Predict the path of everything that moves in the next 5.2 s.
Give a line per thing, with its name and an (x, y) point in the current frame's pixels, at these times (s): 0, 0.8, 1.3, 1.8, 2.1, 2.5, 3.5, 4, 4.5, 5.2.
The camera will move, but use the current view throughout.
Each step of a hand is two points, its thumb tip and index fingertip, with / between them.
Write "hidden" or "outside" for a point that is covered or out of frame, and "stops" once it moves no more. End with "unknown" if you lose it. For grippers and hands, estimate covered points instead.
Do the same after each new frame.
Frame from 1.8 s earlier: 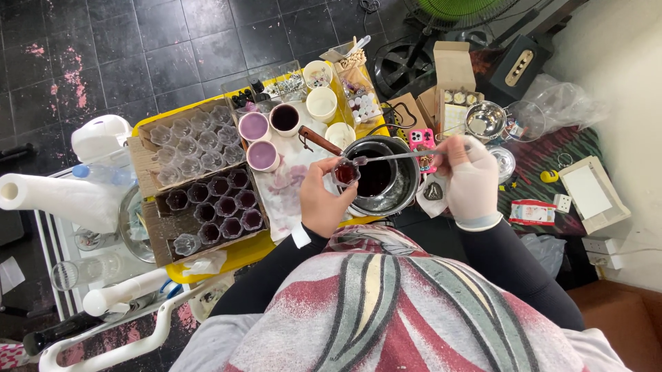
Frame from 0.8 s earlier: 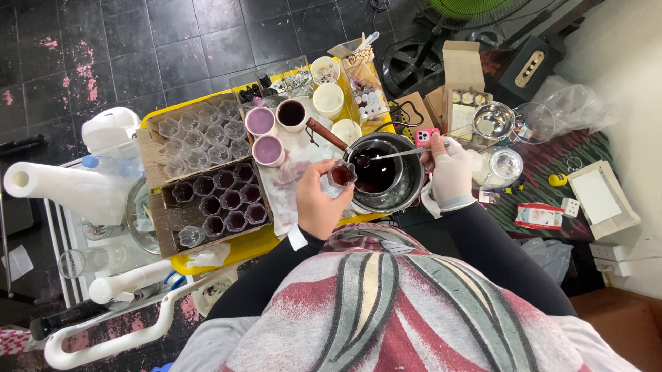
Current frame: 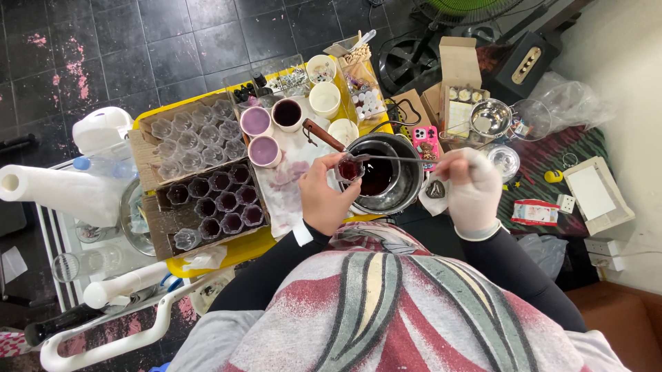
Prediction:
long metal spoon: (401, 159) (407, 149) (390, 164) (400, 152) (395, 155) (405, 151) (398, 152) (408, 146) (411, 151) (395, 151)
left hand: (357, 182)/(341, 158) (353, 183)/(333, 161) (356, 182)/(337, 161) (351, 185)/(331, 165) (348, 184)/(327, 165) (353, 186)/(335, 165) (349, 185)/(327, 165) (349, 185)/(330, 164) (354, 185)/(335, 162) (350, 187)/(330, 167)
right hand: (457, 164)/(443, 164) (459, 133)/(446, 143) (438, 170)/(431, 173) (427, 138)/(420, 150) (433, 136)/(422, 148) (462, 132)/(447, 145) (429, 137)/(420, 148) (464, 130)/(450, 142) (472, 145)/(457, 153) (442, 130)/(429, 142)

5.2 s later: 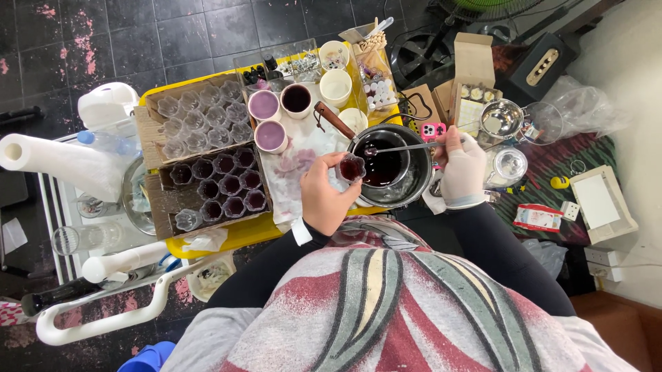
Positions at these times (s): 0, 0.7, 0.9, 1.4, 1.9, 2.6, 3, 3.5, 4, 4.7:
long metal spoon: (405, 148) (415, 153) (421, 146) (404, 151) (405, 157) (412, 147) (412, 150) (407, 162) (425, 143) (408, 147)
small fluted glass cup: (351, 168) (355, 167) (354, 168) (351, 168) (358, 166) (354, 169) (355, 167) (366, 167) (357, 169) (357, 169)
left hand: (358, 181)/(340, 159) (362, 179)/(344, 156) (361, 179)/(343, 158) (359, 179)/(340, 159) (365, 178)/(348, 154) (362, 180)/(343, 157) (364, 179)/(344, 155) (372, 179)/(358, 154) (365, 180)/(345, 160) (363, 180)/(345, 158)
right hand: (455, 129)/(440, 141) (474, 152)/(458, 158) (468, 140)/(456, 147) (453, 131)/(440, 141) (460, 147)/(446, 157) (445, 139)/(436, 146) (462, 133)/(450, 143) (456, 159)/(447, 166) (464, 136)/(452, 146) (456, 128)/(442, 139)

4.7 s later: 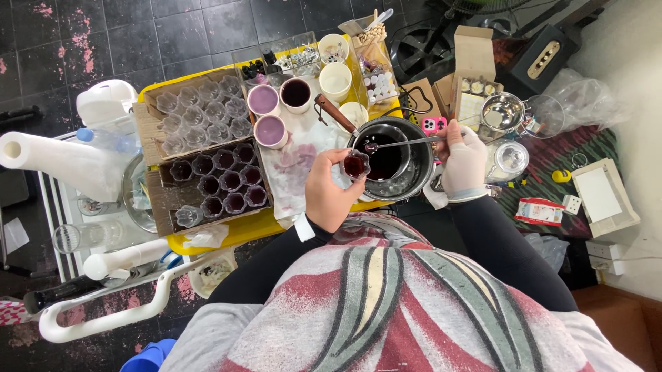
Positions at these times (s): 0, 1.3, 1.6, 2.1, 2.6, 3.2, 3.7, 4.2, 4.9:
long metal spoon: (407, 143) (409, 145) (404, 146) (413, 148) (428, 146) (413, 146) (427, 147) (421, 166) (366, 185)
small fluted glass cup: (355, 165) (359, 162) (358, 161) (357, 159) (355, 160) (353, 161) (360, 161) (369, 160) (335, 182)
left hand: (361, 176)/(343, 155) (366, 175)/(349, 151) (365, 174)/(347, 150) (363, 172)/(347, 148) (363, 173)/(345, 149) (360, 173)/(341, 149) (366, 175)/(349, 150) (375, 177)/(364, 146) (342, 196)/(330, 165)
right hand: (456, 123)/(442, 134) (436, 132)/(430, 144) (454, 128)/(440, 138) (479, 139)/(462, 145) (477, 138)/(464, 149) (457, 129)/(442, 143) (491, 135)/(472, 146) (467, 195)/(461, 185) (377, 211)/(386, 200)

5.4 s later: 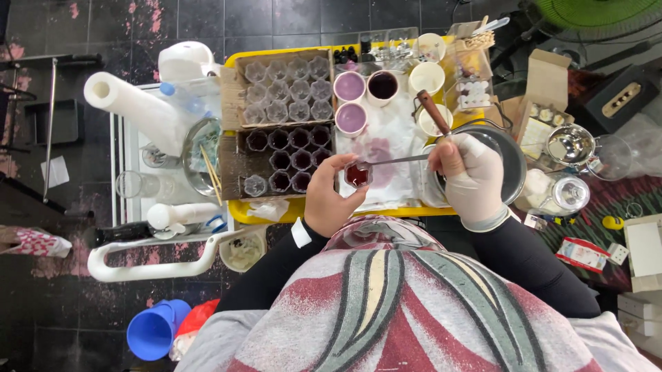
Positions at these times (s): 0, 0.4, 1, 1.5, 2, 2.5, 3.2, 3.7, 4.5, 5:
long metal spoon: (401, 160) (361, 170) (380, 143) (432, 150) (417, 152) (397, 150) (409, 158) (497, 158) (494, 134) (488, 146)
small fluted glass cup: (358, 175) (332, 177) (267, 157) (233, 150) (246, 151) (254, 154) stops
small fluted glass cup: (254, 186) (254, 186) (254, 186) (252, 180) (249, 175) (246, 169) (236, 173) (335, 170) (405, 172) (403, 166)
left hand: (364, 187)/(351, 156) (332, 191)/(315, 164) (266, 163)/(244, 144) (234, 154)/(205, 134) (246, 157)/(219, 135) (245, 170)/(218, 150) (241, 181)/(220, 171) (337, 184)/(332, 151) (426, 185)/(426, 149) (425, 177)/(426, 142)
right hand: (443, 146)/(435, 160) (375, 169)/(387, 175) (446, 117)/(429, 137) (500, 145)/(480, 163) (479, 142)/(460, 158) (456, 130)/(440, 152) (473, 142)/(454, 158) (580, 162)/(552, 177) (525, 138)/(516, 142) (521, 138)/(509, 145)

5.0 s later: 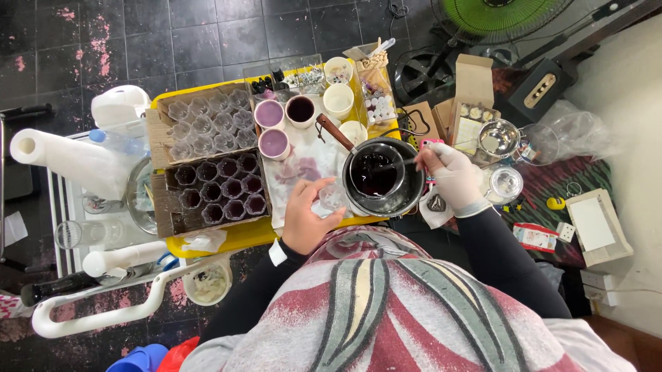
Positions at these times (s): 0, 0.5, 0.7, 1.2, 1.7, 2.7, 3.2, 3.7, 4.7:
long metal spoon: (398, 164) (403, 162) (403, 168) (409, 178) (396, 183) (398, 190) (394, 196) (395, 195) (402, 182)
small fluted glass cup: (332, 195) (333, 194) (334, 193) (349, 192) (340, 194) stops
left hand: (341, 211)/(333, 179) (340, 213)/(335, 180) (341, 209)/(338, 177) (355, 207)/(351, 173) (349, 205)/(332, 182) (351, 206)/(336, 183) (352, 207)/(338, 183) (351, 208)/(337, 185) (346, 206)/(332, 181)
right hand: (424, 152)/(417, 160) (440, 147)/(431, 156) (434, 157)/(427, 165) (449, 169)/(438, 177) (429, 175)/(419, 182) (439, 184)/(427, 192) (429, 196)/(420, 203) (429, 195)/(419, 203) (450, 179)/(440, 185)

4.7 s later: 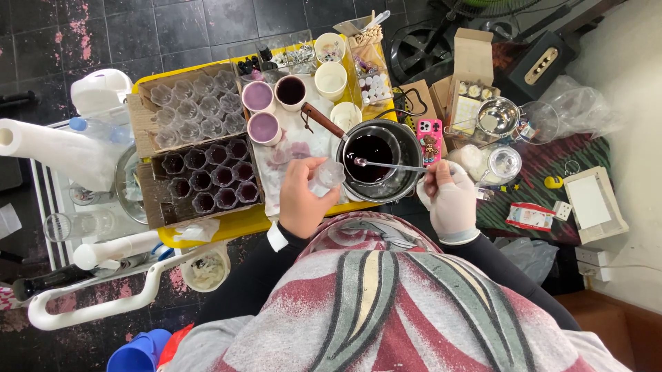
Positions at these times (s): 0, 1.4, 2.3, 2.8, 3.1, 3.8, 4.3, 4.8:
long metal spoon: (395, 166) (383, 171) (394, 160) (401, 154) (399, 139) (380, 146) (381, 154) (393, 142)
left hand: (336, 188)/(322, 161) (327, 186)/(312, 161) (335, 186)/(321, 162) (341, 189)/(325, 166) (334, 190)/(316, 168) (330, 192)/(311, 170) (341, 187)/(324, 160) (339, 188)/(322, 163)
right hand: (444, 164)/(433, 170) (413, 164)/(405, 171) (454, 148)/(440, 155) (459, 147)/(445, 155) (438, 132)/(429, 139) (423, 128)/(413, 137) (439, 139)/(427, 149) (443, 133)/(432, 141)

